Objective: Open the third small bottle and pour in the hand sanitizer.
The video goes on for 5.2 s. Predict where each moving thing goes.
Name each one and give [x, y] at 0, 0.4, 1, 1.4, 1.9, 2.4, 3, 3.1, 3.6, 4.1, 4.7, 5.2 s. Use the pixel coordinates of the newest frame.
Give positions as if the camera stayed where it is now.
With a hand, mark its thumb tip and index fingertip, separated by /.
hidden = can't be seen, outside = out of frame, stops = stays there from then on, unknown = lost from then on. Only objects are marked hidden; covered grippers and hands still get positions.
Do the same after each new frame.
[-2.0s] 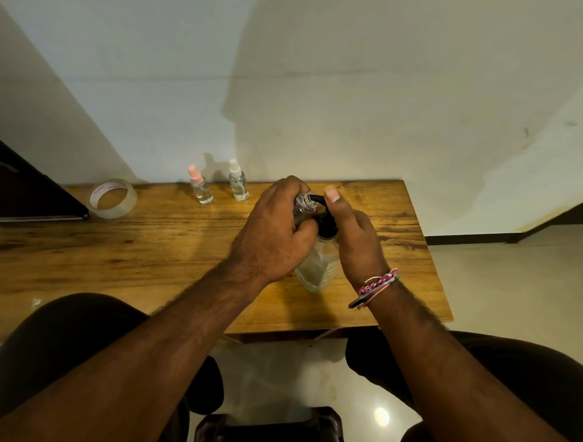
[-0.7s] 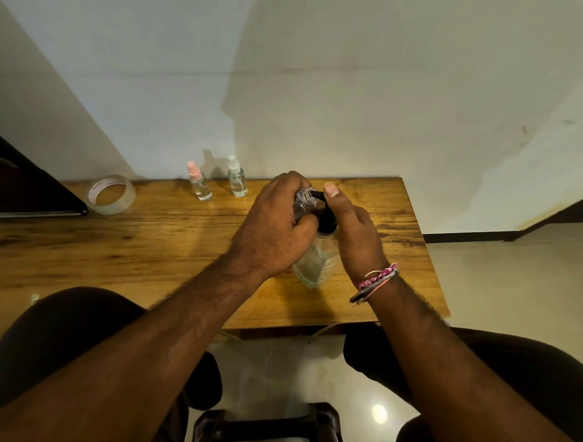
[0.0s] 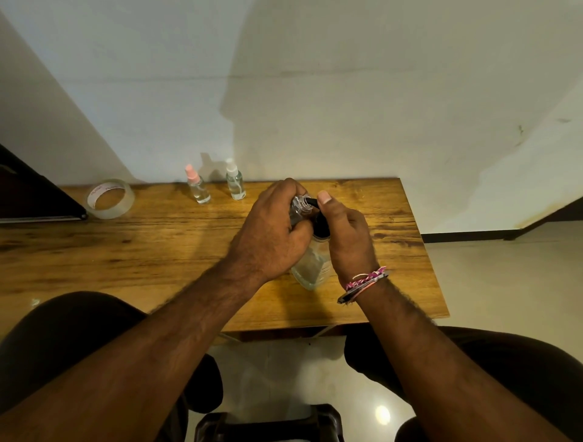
right hand: [324, 190]/[306, 218] [325, 186]/[301, 212] [324, 191]/[297, 211] [324, 191]/[299, 214] [320, 190]/[300, 215] [321, 189]/[295, 203] [320, 191]/[301, 214] [321, 190]/[300, 211] [316, 188]/[292, 205] [315, 194]/[294, 213] [318, 193]/[302, 220] [323, 190]/[300, 211]

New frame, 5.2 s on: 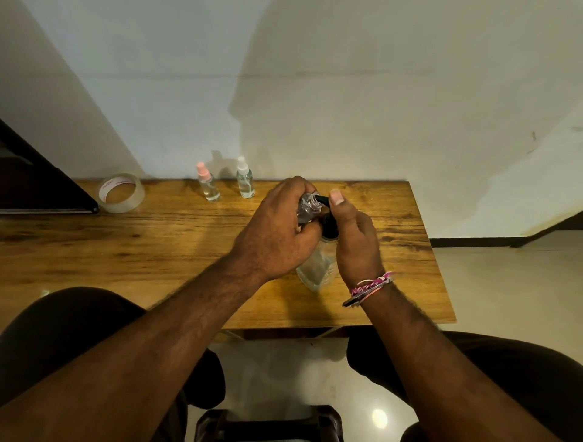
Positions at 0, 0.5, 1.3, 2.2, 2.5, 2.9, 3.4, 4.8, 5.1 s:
right hand: [337, 191]/[312, 211] [332, 193]/[314, 219] [334, 198]/[307, 207] [332, 197]/[319, 222] [340, 193]/[313, 211] [340, 191]/[313, 211] [338, 194]/[321, 224] [343, 194]/[320, 217] [345, 184]/[317, 200]

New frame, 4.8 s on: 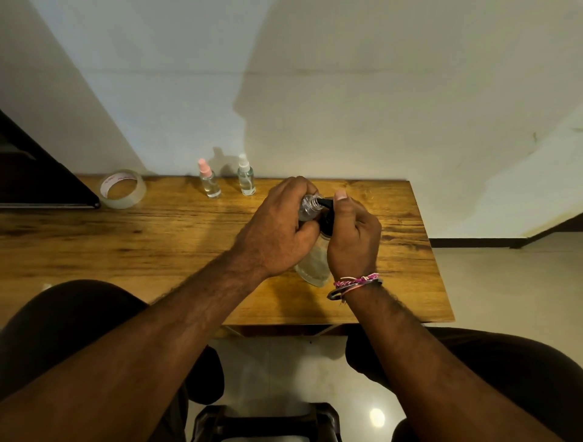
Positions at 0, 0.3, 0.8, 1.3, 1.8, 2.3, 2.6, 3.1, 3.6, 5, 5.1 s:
right hand: [343, 192]/[321, 215] [346, 182]/[318, 197] [345, 184]/[314, 196] [345, 191]/[320, 200] [342, 187]/[315, 192] [344, 188]/[315, 202] [340, 191]/[320, 206] [340, 193]/[321, 208] [342, 184]/[312, 199] [343, 186]/[311, 199] [339, 188]/[310, 203]

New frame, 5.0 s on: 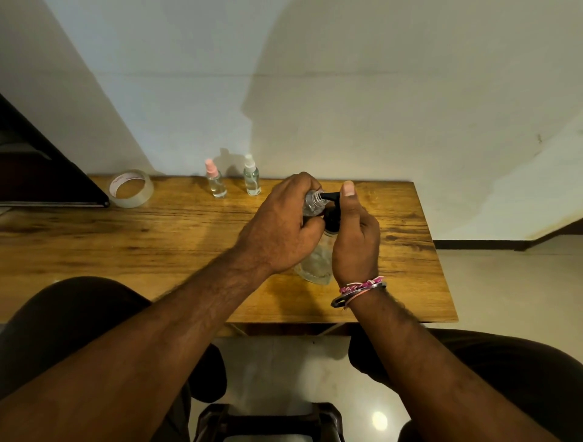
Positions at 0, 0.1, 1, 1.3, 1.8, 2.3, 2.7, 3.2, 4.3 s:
right hand: [348, 186]/[317, 198] [344, 187]/[315, 202] [348, 190]/[318, 209] [345, 187]/[314, 205] [346, 193]/[322, 214] [343, 186]/[315, 202] [338, 187]/[314, 208] [343, 193]/[319, 213] [340, 189]/[317, 219]

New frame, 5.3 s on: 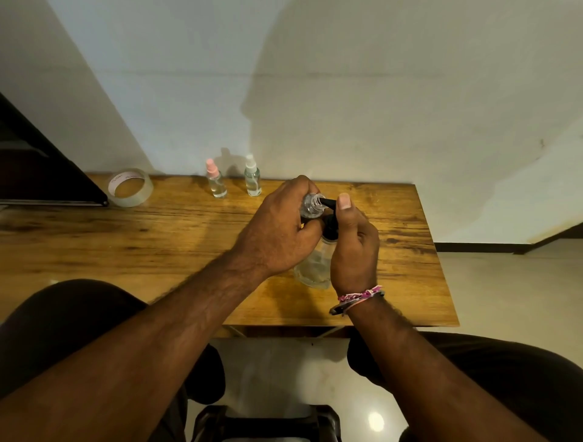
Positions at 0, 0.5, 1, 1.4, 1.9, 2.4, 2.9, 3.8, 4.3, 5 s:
right hand: [345, 196]/[317, 214] [347, 193]/[322, 216] [346, 196]/[325, 224] [346, 193]/[316, 210] [346, 195]/[325, 216] [344, 200]/[325, 224] [347, 192]/[317, 210] [341, 198]/[323, 226] [344, 194]/[316, 207] [341, 196]/[317, 214]

